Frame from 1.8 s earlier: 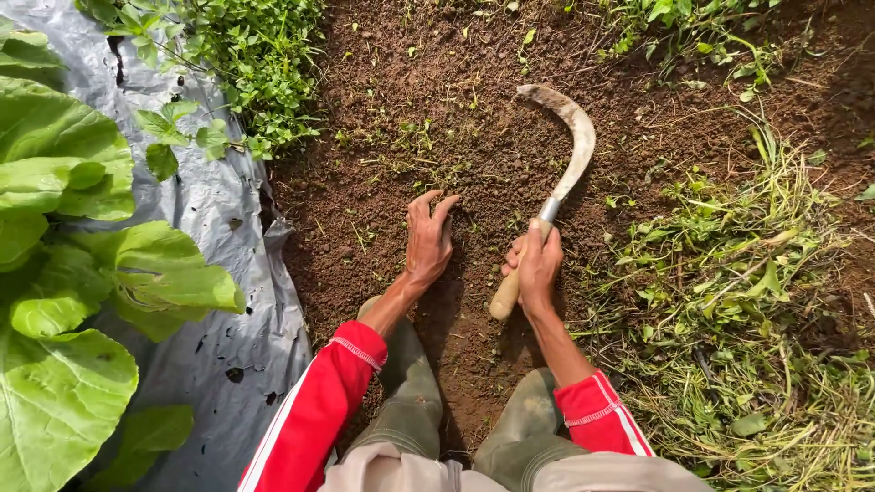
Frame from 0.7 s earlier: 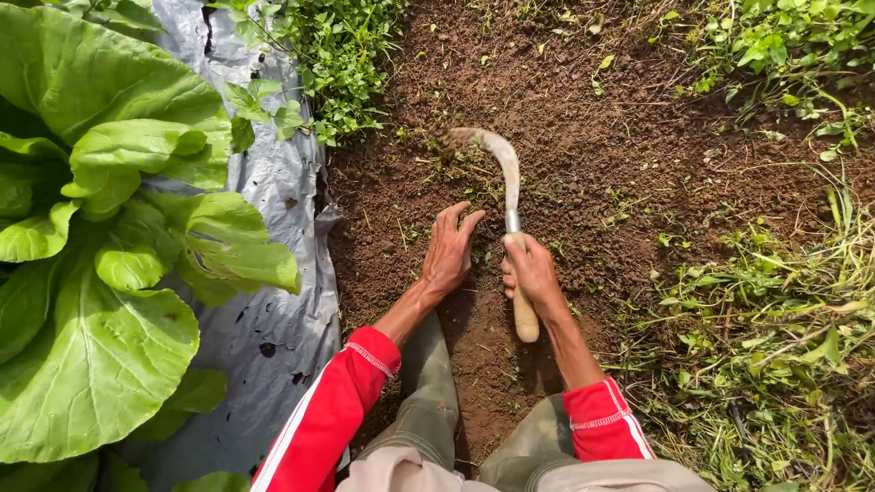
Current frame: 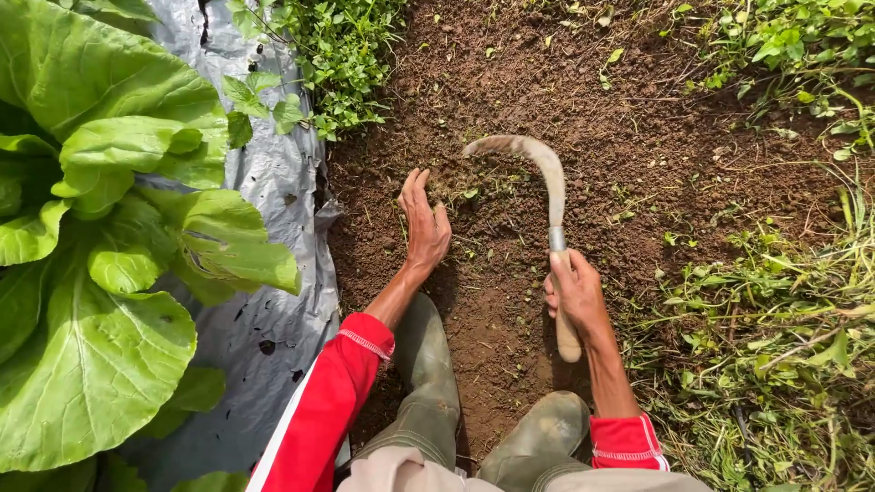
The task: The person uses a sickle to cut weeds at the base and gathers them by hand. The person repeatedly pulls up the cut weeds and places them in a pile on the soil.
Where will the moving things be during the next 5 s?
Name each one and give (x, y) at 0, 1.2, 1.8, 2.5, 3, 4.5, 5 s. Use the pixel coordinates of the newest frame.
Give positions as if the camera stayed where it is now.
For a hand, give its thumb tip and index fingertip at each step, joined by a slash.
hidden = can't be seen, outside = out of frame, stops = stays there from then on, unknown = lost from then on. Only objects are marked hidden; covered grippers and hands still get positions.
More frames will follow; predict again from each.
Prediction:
curved sickle with wooden handle: (556, 224) (540, 292) (766, 351) (705, 263) (674, 169) (869, 152) (770, 170)
small clump of weeds and soil: (479, 187) (541, 231) outside hidden hidden hidden hidden
left hand: (435, 210)/(430, 171) (536, 220)/(519, 203) (778, 274)/(790, 230) (627, 227)/(613, 182) (557, 201)/(555, 179) (607, 170)/(630, 145) (598, 175)/(621, 138)
right hand: (553, 258)/(545, 257) (536, 328)/(528, 324) (726, 382)/(723, 375) (644, 320)/(688, 303) (623, 223)/(654, 220) (769, 168)/(764, 176) (689, 193)/(690, 194)

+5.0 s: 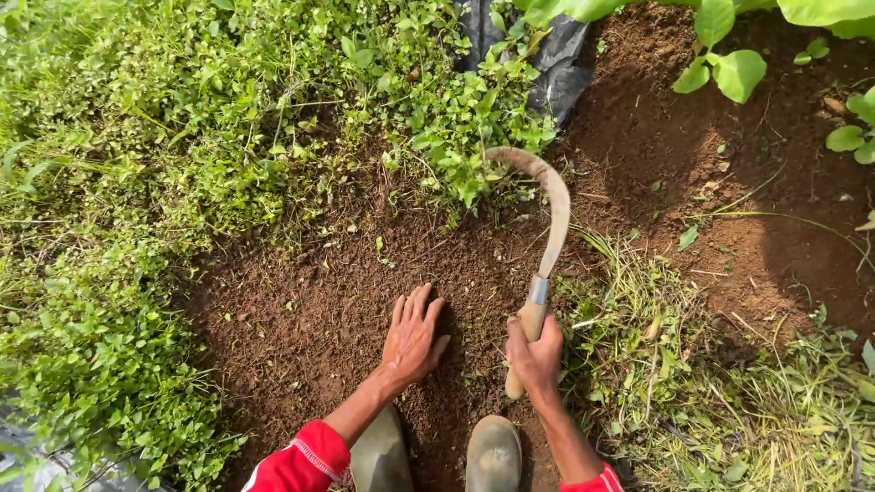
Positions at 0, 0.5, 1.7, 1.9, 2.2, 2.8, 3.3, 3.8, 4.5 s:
curved sickle with wooden handle: (544, 269) (590, 288) (560, 289) (596, 251) (583, 288) (598, 255) (564, 274) (565, 282) (558, 251)
left hand: (448, 342)/(441, 303) (445, 358)/(442, 311) (451, 360)/(444, 311) (452, 357)/(443, 311) (449, 359)/(443, 312) stops
right hand: (512, 322)/(514, 318) (536, 327)/(534, 331) (524, 338)/(523, 342) (544, 291)/(542, 294) (539, 326)/(536, 329) (549, 294)/(545, 299) (530, 319)/(527, 326) (525, 325)/(524, 331) (530, 298)/(530, 301)

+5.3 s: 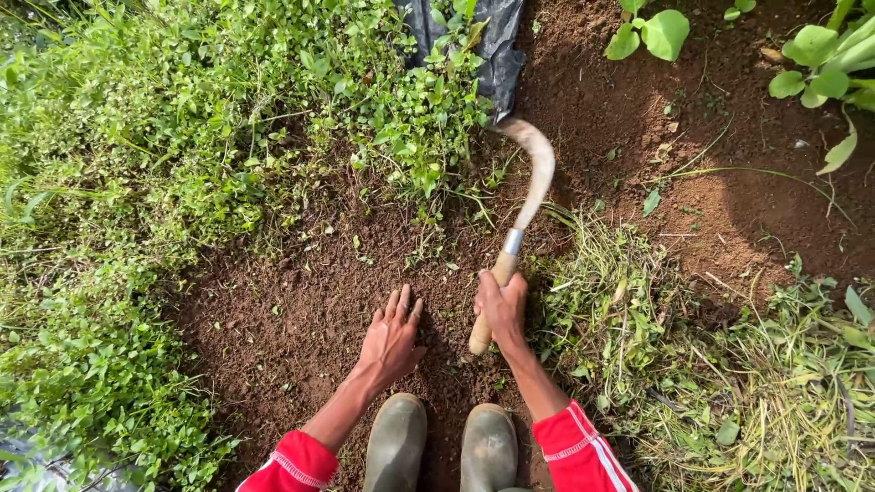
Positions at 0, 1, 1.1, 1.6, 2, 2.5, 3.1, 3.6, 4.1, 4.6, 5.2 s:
curved sickle with wooden handle: (522, 223) (527, 194) (524, 197) (520, 220) (529, 227) (536, 209) (508, 237) (533, 233) (530, 227) (516, 244) (512, 272)
right hand: (481, 273)/(482, 276) (493, 248)/(494, 247) (491, 252)/(491, 251) (484, 278)/(486, 276) (490, 282)/(492, 280) (490, 261)/(491, 264) (472, 294)/(473, 292) (486, 288)/(486, 289) (481, 283)/(482, 282) (471, 301)/(475, 304) (490, 327)/(483, 332)

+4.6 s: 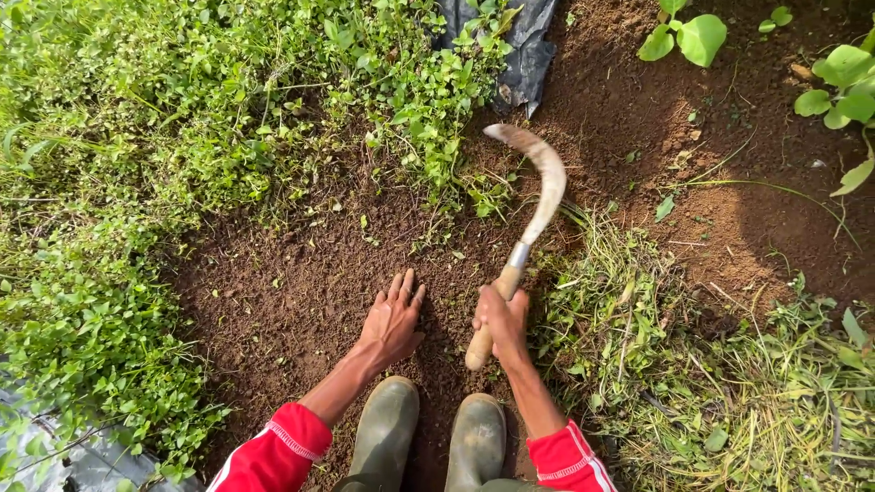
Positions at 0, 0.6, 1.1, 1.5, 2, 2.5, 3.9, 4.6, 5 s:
curved sickle with wooden handle: (529, 236) (522, 264) (563, 262) (544, 270) (568, 246) (576, 231) (561, 214) (523, 257) (509, 261)
right hand: (479, 290)/(482, 293) (495, 317)/(487, 322) (503, 309)/(497, 322) (495, 322)/(492, 326) (507, 291)/(502, 298) (511, 280)/(506, 286) (499, 268)/(501, 267) (480, 315)/(477, 319) (473, 318)/(473, 321)

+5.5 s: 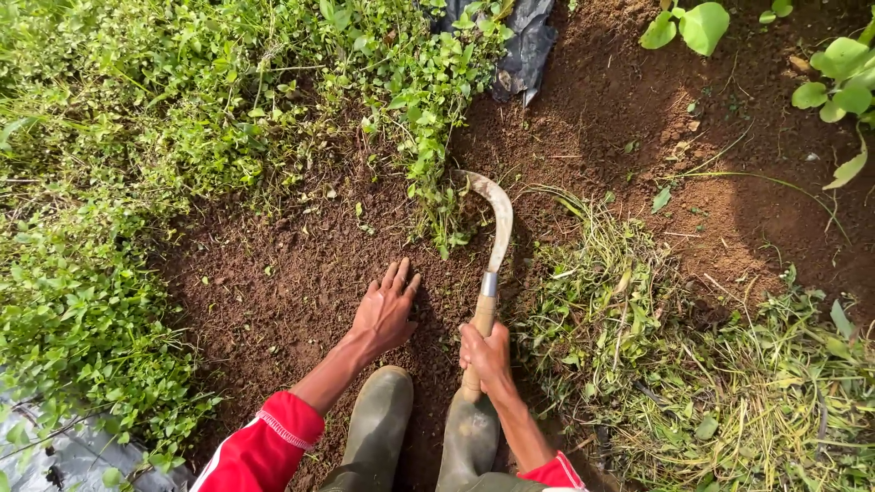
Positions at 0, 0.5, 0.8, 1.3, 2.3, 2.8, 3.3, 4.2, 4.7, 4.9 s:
curved sickle with wooden handle: (494, 265) (487, 268) (529, 249) (528, 267) (508, 274) (470, 294) (499, 265) (490, 253) (492, 258) (545, 217)
tuft of leafy green weeds: (443, 221) (429, 224) (430, 232) (430, 232) (430, 232) (405, 242) (386, 249) stops
right hand: (462, 327)/(462, 329) (461, 335)/(465, 333) (485, 313)/(487, 312) (493, 334)/(492, 334) (482, 337)/(477, 339) (461, 363)/(469, 362) (473, 331)/(470, 332) (460, 316)/(461, 319) (461, 319)/(459, 321) (491, 274)/(489, 275)

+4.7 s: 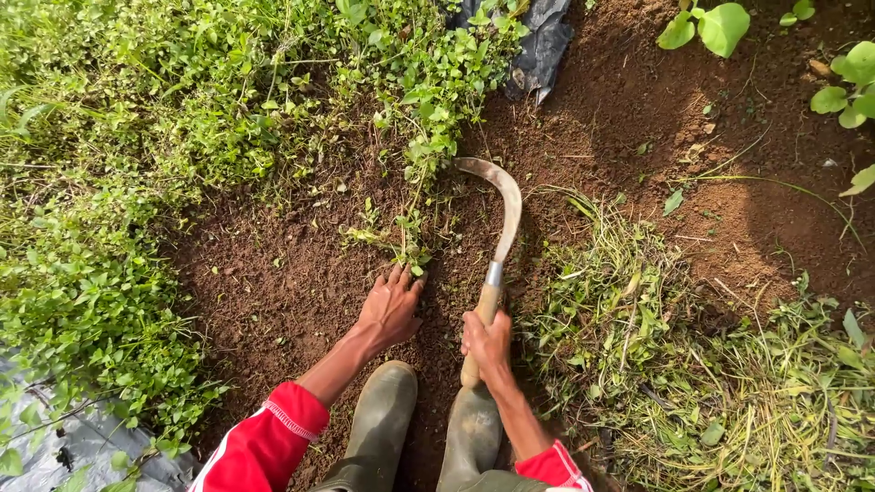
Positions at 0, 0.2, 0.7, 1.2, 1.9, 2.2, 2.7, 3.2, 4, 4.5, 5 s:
curved sickle with wooden handle: (500, 256) (555, 216) (560, 207) (541, 202) (505, 232) (541, 198) (534, 208) (504, 214) (563, 195) (545, 199) (524, 209)
left hand: (415, 323)/(421, 282) (416, 324)/(422, 282) (416, 323)/(423, 280) (416, 322)/(423, 278) (408, 260)/(423, 235) (379, 257)/(419, 234) (378, 261)/(414, 240) (382, 266)/(415, 244) stops
right hand: (467, 315)/(466, 318) (499, 272)/(497, 273) (501, 263)/(497, 272) (489, 260)/(489, 260) (464, 294)/(462, 299) (485, 257)/(483, 263) (483, 268)/(489, 269) (470, 275)/(468, 279) (497, 246)/(495, 251) (489, 256)/(487, 260) (474, 269)/(474, 270)

